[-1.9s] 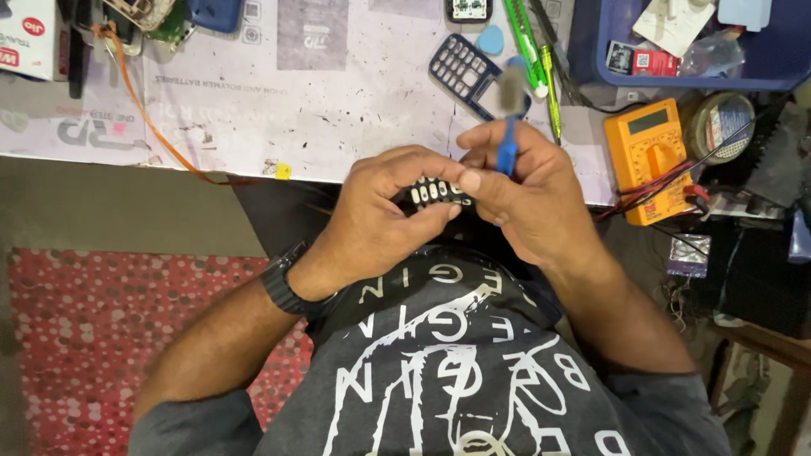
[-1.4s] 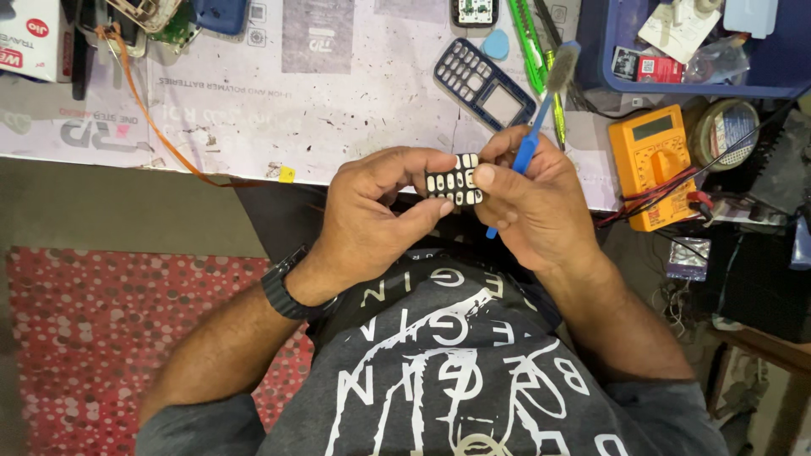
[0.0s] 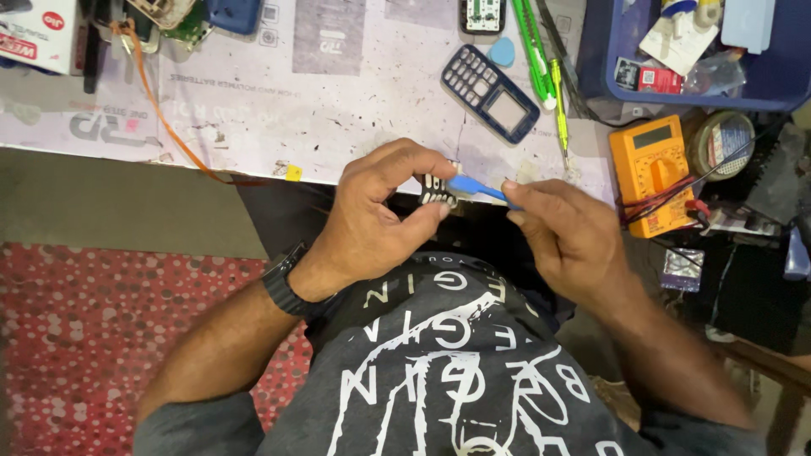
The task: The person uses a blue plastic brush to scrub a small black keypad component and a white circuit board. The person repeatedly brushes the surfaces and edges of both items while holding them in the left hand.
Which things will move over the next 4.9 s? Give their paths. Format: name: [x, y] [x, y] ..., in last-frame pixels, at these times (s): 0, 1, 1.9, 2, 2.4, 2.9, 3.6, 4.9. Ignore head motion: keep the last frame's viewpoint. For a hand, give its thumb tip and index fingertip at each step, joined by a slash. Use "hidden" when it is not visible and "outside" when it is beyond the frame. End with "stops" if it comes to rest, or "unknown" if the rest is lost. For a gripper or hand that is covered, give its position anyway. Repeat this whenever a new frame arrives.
blue plastic toothbrush: [504, 196] [531, 178] [507, 169] [518, 176] [535, 143] [534, 143] [556, 139] [533, 155]
black phone keypad with white back: [436, 190] [433, 160] [455, 163] [449, 163] [447, 160] [445, 155] stops
left hand: [439, 207]/[448, 172] [430, 180]/[430, 153] [452, 186]/[461, 155] [447, 184]/[454, 153] [440, 181]/[447, 151] [437, 174]/[439, 146] [434, 174]/[436, 141] [438, 174]/[444, 139]
right hand: [514, 213]/[512, 189] [534, 189]/[535, 162] [535, 171]/[509, 161] [543, 172]/[514, 164] [550, 148]/[531, 139] [549, 159]/[530, 153] [564, 152]/[558, 135] [552, 171]/[547, 152]

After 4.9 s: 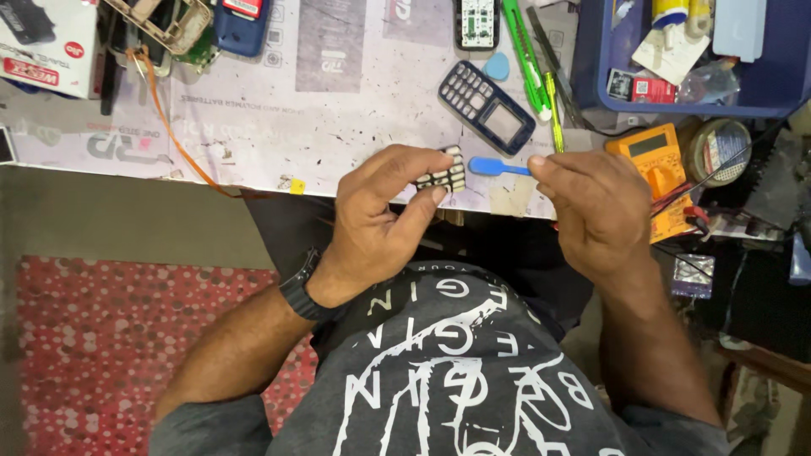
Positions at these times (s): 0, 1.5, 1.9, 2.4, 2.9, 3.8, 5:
blue plastic toothbrush: [528, 171] [514, 162] [487, 179] [497, 196] [525, 195] [497, 184] [502, 160]
black phone keypad with white back: [440, 172] [428, 179] [424, 178] [442, 193] [430, 190] [429, 186] [433, 195]
left hand: [439, 189]/[444, 156] [424, 191]/[427, 163] [425, 193]/[429, 164] [444, 205]/[439, 170] [433, 197]/[432, 175] [422, 197]/[430, 172] [438, 192]/[438, 181]
right hand: [548, 186]/[542, 167] [531, 169]/[515, 161] [526, 171]/[507, 160] [479, 205]/[486, 183] [523, 202]/[523, 177] [531, 188]/[502, 179] [516, 180]/[506, 163]

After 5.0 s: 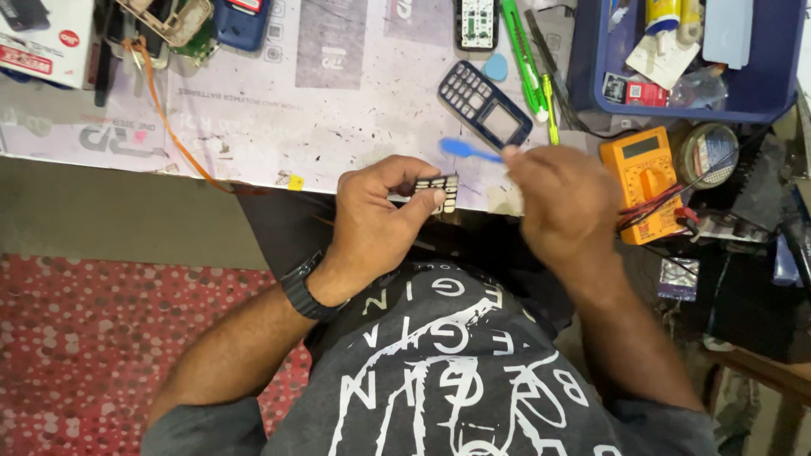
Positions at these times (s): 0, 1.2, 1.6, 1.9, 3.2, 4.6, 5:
blue plastic toothbrush: [502, 160] [482, 165] [526, 130] [473, 164] [475, 170] [468, 164] [489, 145]
black phone keypad with white back: [433, 194] [435, 163] [426, 158] [425, 153] [413, 125] [425, 114] [427, 127]
left hand: [438, 192]/[438, 180] [430, 161]/[438, 139] [423, 156]/[431, 134] [417, 155]/[423, 131] [410, 128]/[406, 99] [395, 120]/[412, 108] [398, 128]/[415, 116]
right hand: [516, 180]/[507, 163] [523, 160]/[512, 148] [521, 155]/[512, 150] [501, 165]/[495, 156] [481, 174]/[482, 156] [489, 172]/[482, 151] [496, 155]/[499, 131]

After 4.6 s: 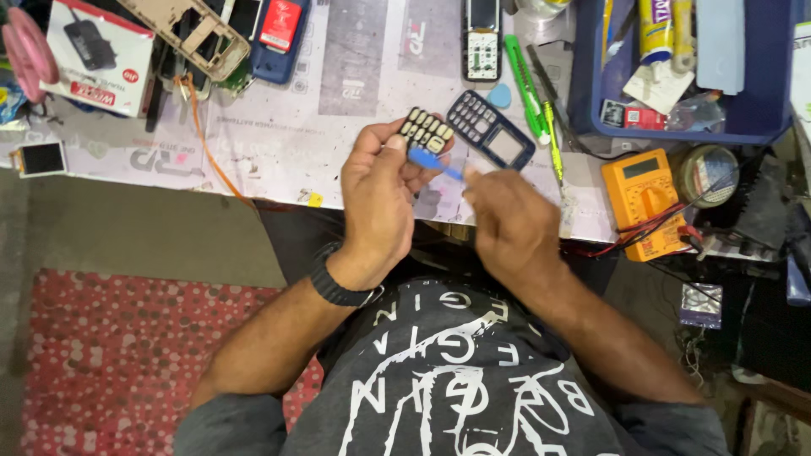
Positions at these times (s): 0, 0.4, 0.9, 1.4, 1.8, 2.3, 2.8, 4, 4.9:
blue plastic toothbrush: [465, 179] [484, 161] [502, 152] [508, 188] [488, 202] [542, 205] [527, 176] [505, 200] [499, 183]
black phone keypad with white back: [426, 134] [428, 146] [430, 168] [436, 163] [399, 195] [416, 213] [444, 205] [422, 211] [417, 214]
left hand: [398, 140]/[414, 130] [401, 147]/[417, 136] [401, 175]/[417, 158] [402, 173]/[420, 145] [343, 143]/[428, 139] [360, 149]/[456, 147] [439, 204]/[445, 161] [436, 212]/[433, 190] [430, 202]/[425, 178]
right hand: [485, 186]/[477, 166] [491, 171]/[492, 148] [496, 172]/[488, 155] [458, 180]/[468, 164] [488, 215]/[485, 181] [492, 201]/[500, 177] [472, 192]/[485, 158] [502, 212]/[494, 188] [511, 197]/[489, 174]

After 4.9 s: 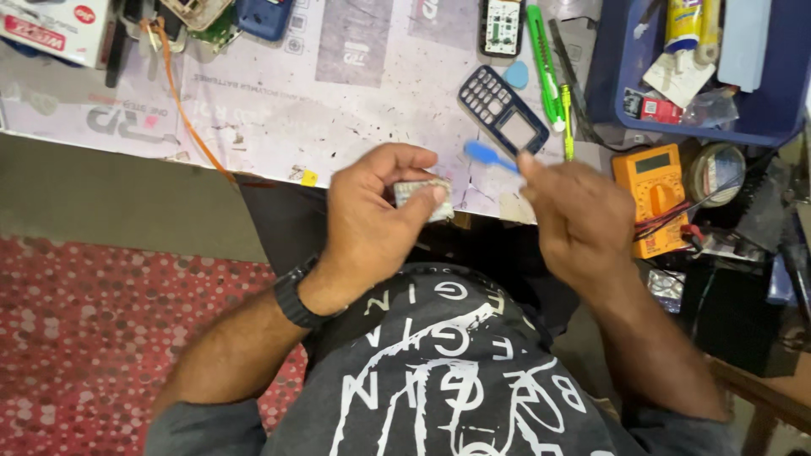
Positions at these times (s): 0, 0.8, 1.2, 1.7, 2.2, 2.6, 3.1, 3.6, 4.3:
blue plastic toothbrush: [520, 171] [488, 193] [551, 174] [528, 165] [532, 165] [503, 182] [495, 198] [501, 175] [513, 177]
black phone keypad with white back: [424, 199] [423, 187] [427, 189] [444, 189] [446, 188] [432, 183] [428, 176] [442, 184] [438, 187]
left hand: [439, 187]/[435, 159] [432, 182]/[430, 150] [446, 178]/[436, 143] [456, 182]/[453, 143] [462, 188]/[465, 181] [447, 177]/[460, 174] [438, 168]/[451, 174] [449, 185]/[460, 194] [445, 178]/[457, 186]
right hand: [529, 187]/[511, 162] [522, 193]/[508, 171] [539, 178]/[546, 149] [475, 193]/[485, 157] [479, 188]/[488, 161] [504, 195]/[504, 163] [522, 201]/[513, 175] [528, 191]/[512, 171] [529, 191]/[512, 172]

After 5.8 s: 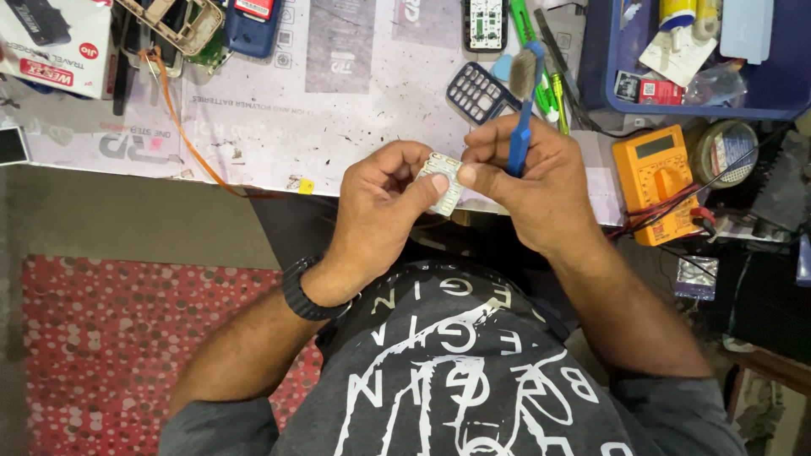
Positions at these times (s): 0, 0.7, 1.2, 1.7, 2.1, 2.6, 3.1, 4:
blue plastic toothbrush: [521, 137] [520, 146] [481, 178] [514, 163] [476, 177] [476, 172] [476, 184] [496, 158]
black phone keypad with white back: [440, 182] [447, 194] [446, 197] [423, 189] [429, 187] [427, 185] [420, 179] [438, 205]
left hand: [442, 180]/[441, 170] [447, 179]/[452, 175] [438, 181]/[442, 187] [420, 173]/[425, 168] [422, 175]/[428, 173] [423, 175]/[426, 169] [412, 172]/[415, 164] [436, 191]/[433, 195]
right hand: [464, 173]/[473, 141] [467, 180]/[477, 143] [496, 190]/[485, 166] [518, 174]/[502, 150] [498, 190]/[491, 172] [498, 182]/[490, 163] [504, 188]/[493, 168] [460, 187]/[466, 153]

